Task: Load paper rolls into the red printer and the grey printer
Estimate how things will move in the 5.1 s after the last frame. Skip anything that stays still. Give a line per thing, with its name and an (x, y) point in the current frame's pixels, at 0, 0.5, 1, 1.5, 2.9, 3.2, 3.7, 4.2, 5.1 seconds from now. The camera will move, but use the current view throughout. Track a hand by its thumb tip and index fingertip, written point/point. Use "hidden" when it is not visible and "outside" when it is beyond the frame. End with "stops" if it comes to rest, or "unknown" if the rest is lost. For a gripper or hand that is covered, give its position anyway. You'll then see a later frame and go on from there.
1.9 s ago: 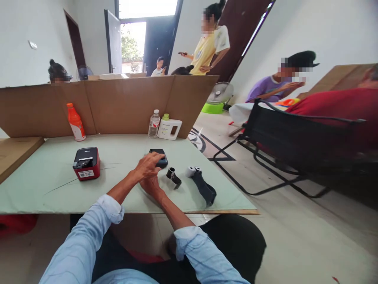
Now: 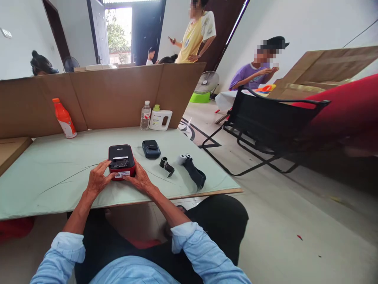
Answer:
red printer: (122, 161) (121, 162) (121, 162) (122, 161) (122, 152) stops
paper roll with long black strip: hidden hidden hidden hidden (121, 145) (121, 146) (122, 139) (149, 161) (199, 151)
left hand: (115, 172)/(112, 161) (115, 171)/(112, 163) (115, 171)/(113, 161) (118, 167)/(119, 160) (121, 157)/(125, 154) (124, 159)/(127, 154) (122, 151)/(123, 150) (140, 160)/(147, 161) (189, 150)/(195, 151)

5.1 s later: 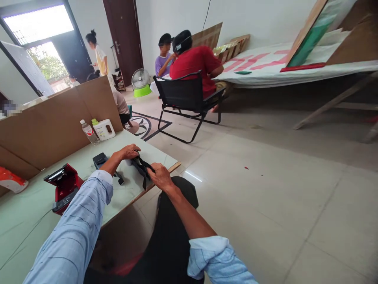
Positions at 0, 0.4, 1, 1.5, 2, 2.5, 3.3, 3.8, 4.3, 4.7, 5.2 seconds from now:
paper roll with long black strip: (135, 156) (136, 158) (130, 162) (128, 163) (127, 165) (130, 167) stops
left hand: (134, 156)/(141, 154) (130, 162)/(141, 152) (126, 165)/(134, 157) (121, 170)/(123, 160) (121, 188)/(121, 183) (127, 185)/(128, 187) (124, 194)/(129, 192) (129, 197)/(137, 194) (116, 180)/(125, 174) (116, 176)/(120, 175) (119, 172)/(122, 169)
right hand: (148, 168)/(149, 173) (146, 170)/(146, 175) (143, 174)/(143, 179) (141, 174)/(142, 173) (135, 171)/(134, 163) (139, 174)/(140, 166) (137, 184)/(135, 184) (135, 180)/(135, 181) (140, 176)/(140, 178) (144, 174)/(142, 173) (143, 174)/(141, 173)

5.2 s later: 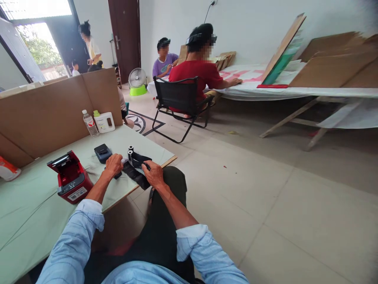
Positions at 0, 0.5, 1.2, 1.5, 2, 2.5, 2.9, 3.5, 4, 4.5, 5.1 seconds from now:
white paper roll with dark tail: (123, 163) (113, 184) (102, 213) (97, 215) (93, 212) (86, 214) (86, 217) (83, 229) (84, 235) (83, 226) (84, 228)
small black paper roll: (118, 174) (118, 174) (103, 175) (104, 173) (95, 182) stops
left hand: (120, 163)/(122, 160) (109, 188)/(115, 183) (103, 219)/(107, 210) (100, 220)/(104, 211) (96, 218)/(100, 208) (86, 218)/(90, 206) (90, 219)/(92, 208) (92, 238)/(88, 215) (95, 243)/(93, 217) (92, 234)/(89, 205) (92, 237)/(91, 205)
right hand: (142, 164)/(140, 164) (126, 166)/(125, 163) (110, 173)/(110, 169) (110, 169)/(111, 170) (96, 185)/(98, 187) (89, 208)/(94, 208) (90, 208)/(93, 212) (87, 222)/(90, 222) (89, 231)/(95, 234) (90, 217)/(95, 226) (90, 220)/(95, 230)

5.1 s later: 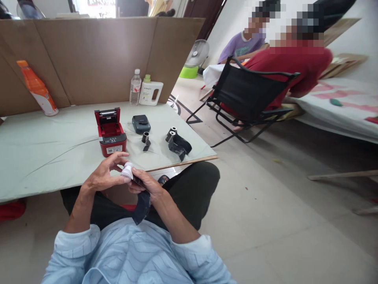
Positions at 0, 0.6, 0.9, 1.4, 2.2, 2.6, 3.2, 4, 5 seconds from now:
white paper roll with dark tail: (127, 172) (129, 172) (129, 171) (131, 172) (130, 174) (135, 171) (130, 177) (127, 178) (133, 170)
left hand: (128, 182)/(130, 158) (131, 182)/(129, 156) (131, 182)/(129, 155) (132, 180)/(129, 154) (131, 185)/(131, 159) (136, 180)/(131, 157) (130, 185)/(139, 163) (126, 185)/(139, 165) (136, 180)/(132, 152)
right hand: (131, 168)/(127, 179) (132, 169)/(128, 178) (134, 168)/(128, 177) (136, 168)/(130, 178) (135, 170)/(130, 179) (140, 167)/(133, 175) (132, 173)/(130, 181) (129, 175)/(129, 181) (136, 163)/(130, 175)

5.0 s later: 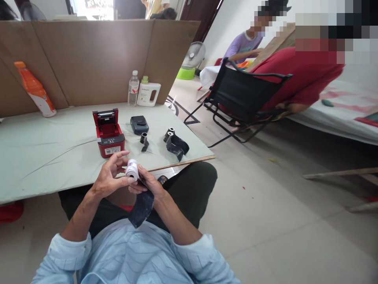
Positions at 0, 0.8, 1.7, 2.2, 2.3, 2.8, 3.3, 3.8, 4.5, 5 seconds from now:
white paper roll with dark tail: (132, 171) (129, 175) (126, 178) (126, 177) (130, 175) (132, 168) (130, 171) (127, 165) (132, 176) (131, 181)
left hand: (135, 181)/(131, 153) (132, 187)/(133, 155) (129, 190)/(133, 161) (129, 187)/(134, 161) (132, 186)/(131, 155) (137, 181)/(130, 151) (133, 183)/(136, 153) (134, 174)/(124, 154) (129, 187)/(131, 160) (129, 192)/(139, 170)
right hand: (135, 164)/(129, 176) (134, 170)/(129, 178) (128, 174)/(126, 181) (129, 173)/(129, 182) (136, 169)/(128, 179) (139, 163)/(129, 176) (135, 165)/(131, 180) (134, 166)/(128, 167) (140, 167)/(123, 176) (134, 176)/(127, 183)

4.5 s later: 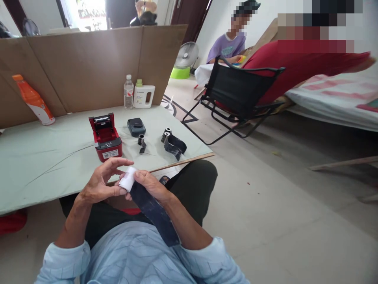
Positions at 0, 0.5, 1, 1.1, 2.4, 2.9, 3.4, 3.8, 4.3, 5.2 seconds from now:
white paper roll with dark tail: (128, 180) (128, 184) (129, 182) (127, 184) (131, 172) (127, 177) (128, 180) (128, 184) (126, 183) (126, 188)
left hand: (126, 191)/(127, 163) (127, 195)/(135, 173) (132, 196)/(134, 168) (129, 195)/(136, 171) (132, 183)/(126, 156) (124, 186)/(132, 167) (123, 187)/(136, 170) (128, 192)/(137, 168) (127, 195)/(129, 161) (121, 195)/(133, 177)
right hand: (135, 171)/(121, 180) (130, 180)/(125, 186) (133, 177)/(125, 186) (130, 178)/(125, 186) (137, 163)/(124, 173) (128, 175)/(127, 184) (130, 178)/(129, 186) (129, 183)/(128, 191) (132, 182)/(124, 190) (128, 188)/(125, 195)

